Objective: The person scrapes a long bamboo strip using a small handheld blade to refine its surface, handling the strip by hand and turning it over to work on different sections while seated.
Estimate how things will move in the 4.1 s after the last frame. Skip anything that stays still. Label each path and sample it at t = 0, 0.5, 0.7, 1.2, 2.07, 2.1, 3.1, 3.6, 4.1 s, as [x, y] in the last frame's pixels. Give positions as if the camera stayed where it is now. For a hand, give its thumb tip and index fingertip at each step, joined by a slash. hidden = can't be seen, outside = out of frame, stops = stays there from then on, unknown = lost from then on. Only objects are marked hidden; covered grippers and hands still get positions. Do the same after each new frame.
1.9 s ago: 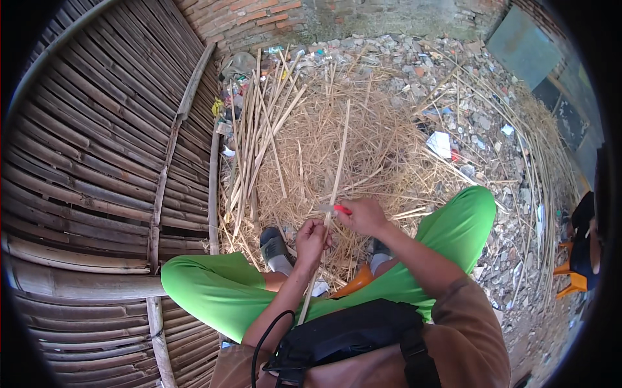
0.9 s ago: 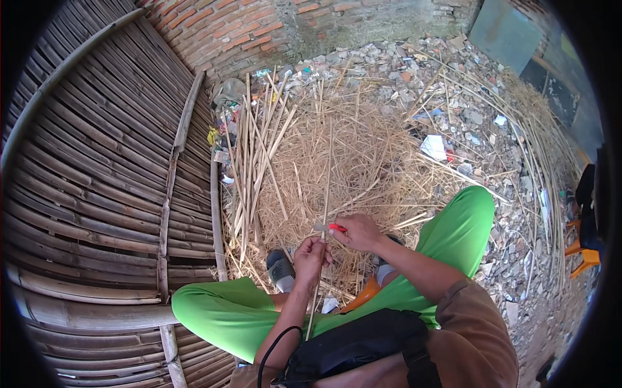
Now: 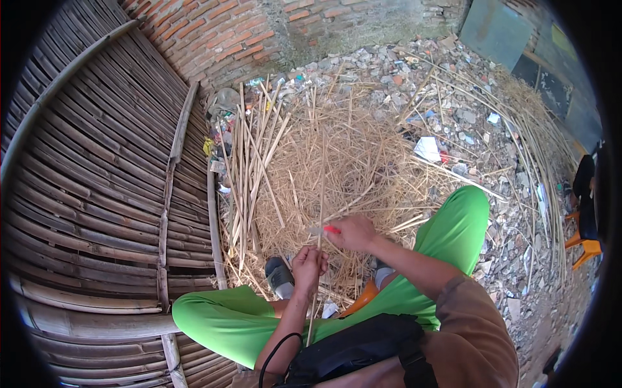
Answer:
long bamboo strip: [320, 231] [326, 234] [324, 234] [327, 234] [357, 217] [360, 215] [273, 157] [269, 166] [274, 177]
red utility knife: [330, 230] [335, 221] [333, 241] [335, 227] [377, 181] [381, 178] [377, 178] [363, 224] [356, 222]
left hand: [318, 250]/[321, 249] [318, 255]/[319, 251] [320, 255]/[320, 251] [322, 256]/[322, 251] [338, 267]/[340, 263] [340, 270]/[341, 267] [265, 186]/[269, 189] [225, 195]/[225, 194] [232, 210]/[233, 202]
right hand: [330, 234]/[338, 232] [332, 232]/[340, 231] [332, 242]/[341, 240] [332, 232]/[342, 231] [362, 183]/[363, 190] [367, 180]/[368, 186] [369, 178]/[367, 185] [364, 226]/[367, 224] [355, 228]/[359, 224]

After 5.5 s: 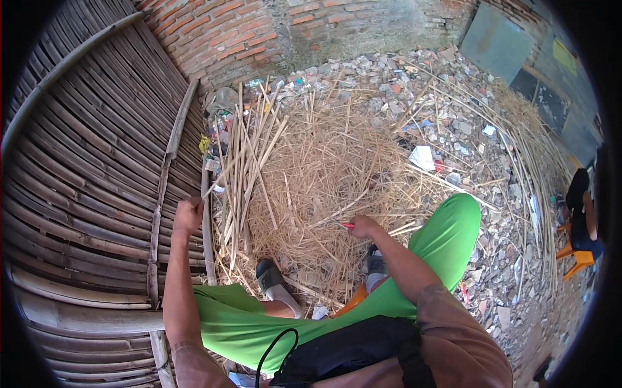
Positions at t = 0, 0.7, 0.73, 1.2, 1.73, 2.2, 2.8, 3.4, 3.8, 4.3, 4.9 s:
long bamboo strip: [222, 177] [222, 187] [220, 188] [210, 205] [211, 200] [250, 189] [226, 185] [319, 199] [330, 225] [335, 209] [352, 187]
red utility knife: [349, 225] [344, 226] [344, 227] [365, 197] [355, 211] [349, 216] [346, 216] [346, 206] [345, 207] [348, 204] [364, 189]
left hand: [203, 207]/[200, 210] [199, 215]/[199, 212] [196, 216]/[197, 213] [209, 219]/[210, 223] [205, 216]/[205, 221] [209, 212]/[205, 213] [229, 217]/[226, 219] [273, 254]/[277, 249] [308, 281]/[311, 273] [320, 292]/[321, 290] [313, 276]/[316, 278]
right hand: [346, 231]/[350, 227] [345, 231]/[347, 228] [345, 231]/[347, 228] [366, 198]/[366, 200] [353, 213]/[356, 215] [348, 223]/[351, 223] [348, 227]/[351, 223] [344, 212]/[346, 215] [338, 212]/[340, 216] [336, 211]/[337, 208] [351, 192]/[351, 188]

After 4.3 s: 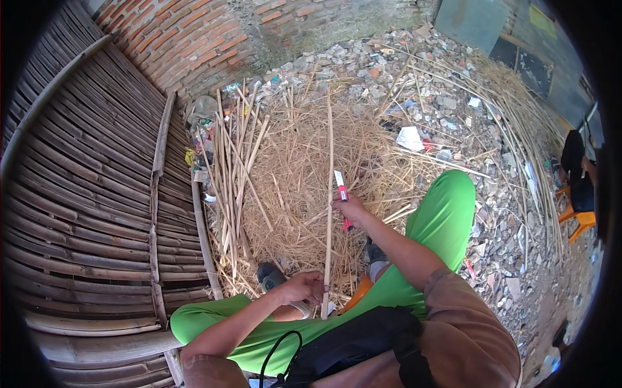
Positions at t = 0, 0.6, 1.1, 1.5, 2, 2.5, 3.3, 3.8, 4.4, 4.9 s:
long bamboo strip: [330, 204] [344, 179] [251, 196] [221, 174] [263, 187] [215, 204] [309, 149] [256, 235] [310, 252] [302, 251]
red utility knife: [343, 196] [358, 179] [353, 186] [386, 179] [354, 184] [348, 185] [328, 192] [329, 198] [328, 215] [317, 222]
left hand: [325, 288]/[326, 286] [317, 273]/[320, 275] [271, 243]/[277, 249] [242, 236]/[250, 241] [263, 240]/[267, 247] [242, 245]/[246, 247] [299, 253]/[301, 243] [252, 239]/[255, 230] [308, 246]/[313, 246] [300, 248]/[305, 251]
right hand: [332, 205]/[333, 201] [344, 184]/[344, 180] [343, 190]/[342, 190] [364, 183]/[365, 184] [349, 190]/[349, 193] [342, 191]/[343, 193] [321, 203]/[324, 200] [332, 203]/[326, 197] [324, 216]/[331, 216] [315, 227]/[323, 223]

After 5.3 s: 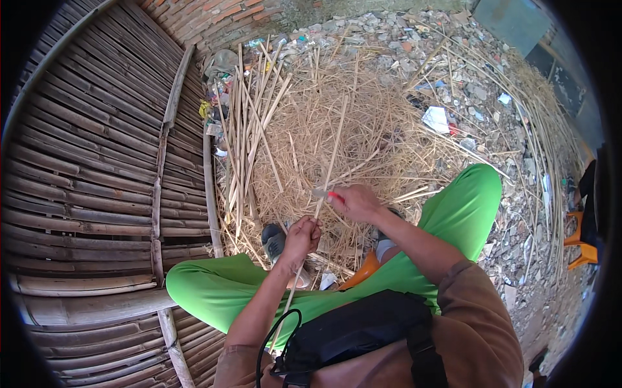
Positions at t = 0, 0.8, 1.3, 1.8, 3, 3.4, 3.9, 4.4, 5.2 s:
long bamboo strip: [315, 221] [315, 222] [316, 217] [326, 211] [323, 200] [326, 203] [330, 195] [328, 210] [335, 208]
red utility knife: [334, 195] [337, 193] [339, 188] [363, 152] [352, 170] [341, 200] [342, 196] [349, 184] [371, 147]
left hand: [314, 221]/[320, 225] [313, 225]/[319, 230] [311, 225]/[318, 230] [311, 235]/[318, 241] [315, 220]/[323, 228] [316, 223]/[326, 230] [318, 226]/[327, 234] [319, 230]/[327, 238] [318, 240]/[327, 249]
right hand: [332, 199]/[340, 199] [336, 196]/[344, 196] [338, 192]/[345, 191] [359, 155]/[365, 159] [349, 176]/[358, 178] [338, 204]/[347, 202] [340, 204]/[348, 202] [348, 188]/[356, 186] [368, 152]/[377, 157]

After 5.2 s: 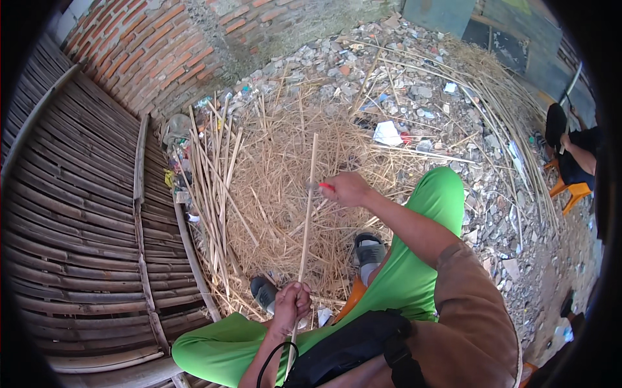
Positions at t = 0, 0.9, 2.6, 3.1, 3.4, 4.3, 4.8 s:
long bamboo strip: [304, 252] [283, 251] [292, 254] [294, 255] [299, 250] [312, 242] [305, 244]
red utility knife: [325, 185] [304, 200] [305, 246] [307, 228] [315, 197] [339, 132] [319, 193]
left hand: [298, 285]/[308, 291] [283, 273]/[293, 273] [297, 277]/[302, 279] [299, 278]/[304, 281] [302, 283]/[306, 287] [308, 288]/[313, 291] [301, 281]/[310, 283]
right hand: [323, 191]/[333, 193] [304, 204]/[314, 205] [305, 250]/[314, 244] [306, 238]/[316, 233] [312, 203]/[321, 201] [337, 133]/[344, 135] [317, 198]/[328, 198]

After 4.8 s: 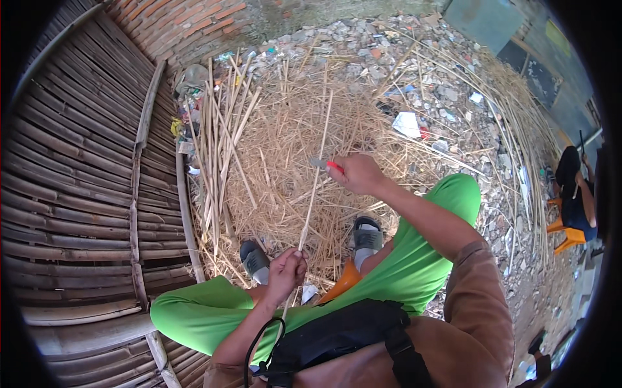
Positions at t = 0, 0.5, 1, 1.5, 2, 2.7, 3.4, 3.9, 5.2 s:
long bamboo strip: [308, 215] [316, 222] [323, 213] [310, 205] [322, 209] [316, 210] [294, 208] [294, 207] [318, 197]
red utility knife: [332, 166] [345, 151] [401, 97] [358, 135] [357, 134] [346, 147] [315, 160] [315, 158] [350, 129]
left hand: [297, 253]/[306, 257] [301, 263]/[310, 268] [306, 264]/[313, 268] [303, 254]/[307, 255] [314, 264]/[315, 263] [304, 251]/[311, 246] [294, 193]/[292, 188] [287, 188]/[289, 188] [306, 223]/[312, 220]
right hand: [331, 170]/[341, 173] [344, 157]/[352, 156] [395, 96]/[400, 103] [343, 138]/[349, 147] [339, 134]/[340, 136] [328, 151]/[332, 151] [297, 173]/[302, 169] [297, 173]/[297, 170] [329, 133]/[331, 132]

